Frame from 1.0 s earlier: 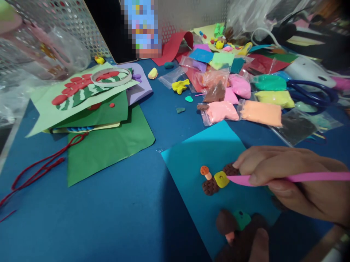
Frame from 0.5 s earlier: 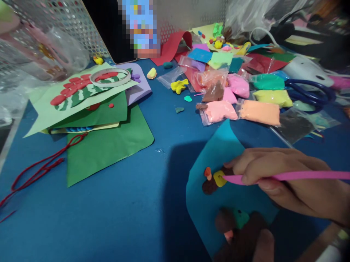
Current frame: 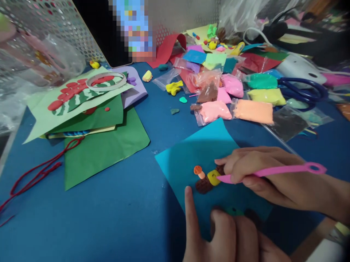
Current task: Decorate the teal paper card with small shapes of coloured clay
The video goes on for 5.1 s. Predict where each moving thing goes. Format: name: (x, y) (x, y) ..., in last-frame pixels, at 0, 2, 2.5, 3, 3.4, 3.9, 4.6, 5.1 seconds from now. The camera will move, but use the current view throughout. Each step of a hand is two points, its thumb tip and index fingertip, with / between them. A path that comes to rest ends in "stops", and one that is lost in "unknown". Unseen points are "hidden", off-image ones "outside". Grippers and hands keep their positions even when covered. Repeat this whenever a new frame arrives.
pink sculpting tool with ring end: (272, 171) (259, 141) (249, 133) stops
thin pink sculpting tool: hidden hidden (259, 168) (300, 145) (277, 164) (271, 170) (274, 177) (276, 172)
right hand: (238, 182)/(236, 189) (273, 136)/(247, 133) (246, 192)/(219, 174) (266, 178)/(251, 190) (253, 189)/(245, 194) (237, 184)/(241, 190) (235, 185)/(236, 190) (243, 185)/(243, 192)

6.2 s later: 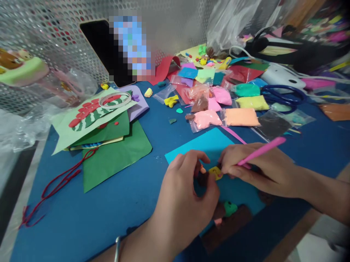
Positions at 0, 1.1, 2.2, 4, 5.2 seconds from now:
thin pink sculpting tool: (258, 153) (267, 138) (189, 216) hidden hidden
left hand: (208, 174)/(212, 168) (209, 181)/(212, 173) (131, 89)/(124, 75) (162, 75)/(164, 74) (214, 105)/(218, 103)
right hand: (227, 171)/(230, 178) (236, 153)/(240, 163) (191, 207)/(186, 197) (250, 173)/(240, 181) (219, 103)/(210, 112)

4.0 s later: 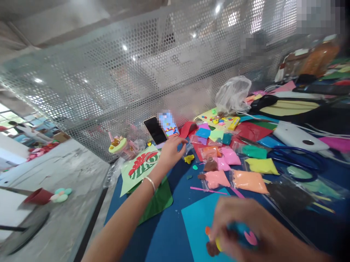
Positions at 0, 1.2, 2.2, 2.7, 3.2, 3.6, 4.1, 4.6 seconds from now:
small bright green clay piece: (195, 167) (195, 167) (195, 167) (195, 167) (196, 165) (210, 168) (212, 168) (214, 173)
left hand: (184, 145)/(186, 144) (212, 182)/(215, 179) (190, 178)/(191, 178) (192, 171)/(195, 166) (197, 167)/(196, 169) (211, 170)/(210, 173) (213, 171)/(211, 166) (217, 177)/(219, 171)
right hand: (218, 243)/(210, 247) (210, 185)/(212, 184) (210, 180)/(210, 184) (209, 186)/(207, 188) (211, 178)/(208, 175) (213, 171)/(211, 170) (215, 171)/(211, 170) (216, 172)/(212, 171)

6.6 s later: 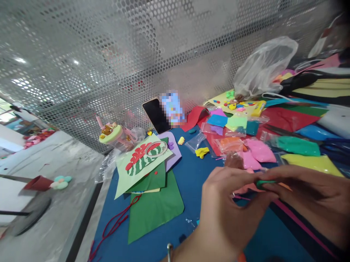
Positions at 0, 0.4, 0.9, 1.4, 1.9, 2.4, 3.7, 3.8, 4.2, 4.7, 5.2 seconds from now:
small bright green clay piece: (265, 183) (257, 182) (251, 179) (252, 171) (244, 179) (238, 187) (265, 239) (269, 239) (270, 235) hidden hidden
left hand: (273, 193)/(268, 177) (251, 183)/(260, 180) (257, 183)/(258, 176) (248, 181)/(255, 167) (263, 191)/(274, 185) (184, 235)/(190, 212) (260, 237)/(264, 224) (266, 241)/(272, 226) (265, 243)/(268, 234) (236, 253)/(239, 240) outside/(202, 260)
right hand: (262, 185)/(261, 179) (254, 182)/(242, 171) (256, 177)/(246, 173) (279, 180)/(252, 172) (264, 189)/(253, 176) (240, 190)/(235, 184) outside/(257, 247) outside/(257, 242) (276, 249)/(255, 231) (283, 252)/(252, 240) (291, 250)/(263, 238)

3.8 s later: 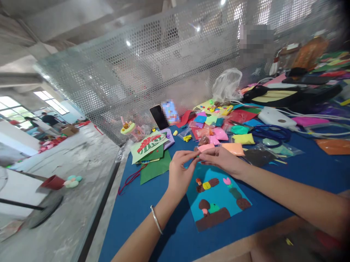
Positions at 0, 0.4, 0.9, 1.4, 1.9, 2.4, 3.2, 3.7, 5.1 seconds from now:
left hand: (199, 159)/(201, 152) (198, 159)/(199, 155) (187, 164)/(190, 162) (183, 201)/(178, 182) (182, 199)/(179, 181) (177, 195)/(177, 183) (200, 179)/(201, 176) (209, 176)/(210, 175) (202, 180)/(206, 172)
right hand: (198, 157)/(196, 160) (200, 159)/(197, 158) (206, 164)/(195, 161) (207, 160)/(197, 157) (205, 161)/(199, 162) (206, 162)/(200, 163) (213, 160)/(205, 163) (221, 170)/(210, 177) (221, 181)/(207, 177)

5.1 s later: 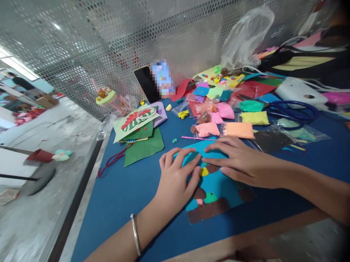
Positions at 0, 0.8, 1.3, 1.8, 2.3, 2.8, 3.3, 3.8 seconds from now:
pink sculpting tool with ring end: hidden hidden hidden (238, 150) (235, 150) (232, 150) (226, 138) (242, 158)
left hand: (197, 168)/(202, 158) (217, 183)/(210, 159) (227, 198)/(218, 163) (217, 183)/(213, 165) (207, 192)/(205, 165) (205, 199)/(202, 164) (200, 194)/(198, 169) (196, 183)/(196, 169)
right hand: (221, 170)/(204, 163) (222, 172)/(210, 166) (231, 144)/(217, 139) (239, 134)/(233, 135) (241, 141)/(224, 137) (222, 142)/(214, 143) (213, 138)/(210, 144) (211, 140)/(208, 142)

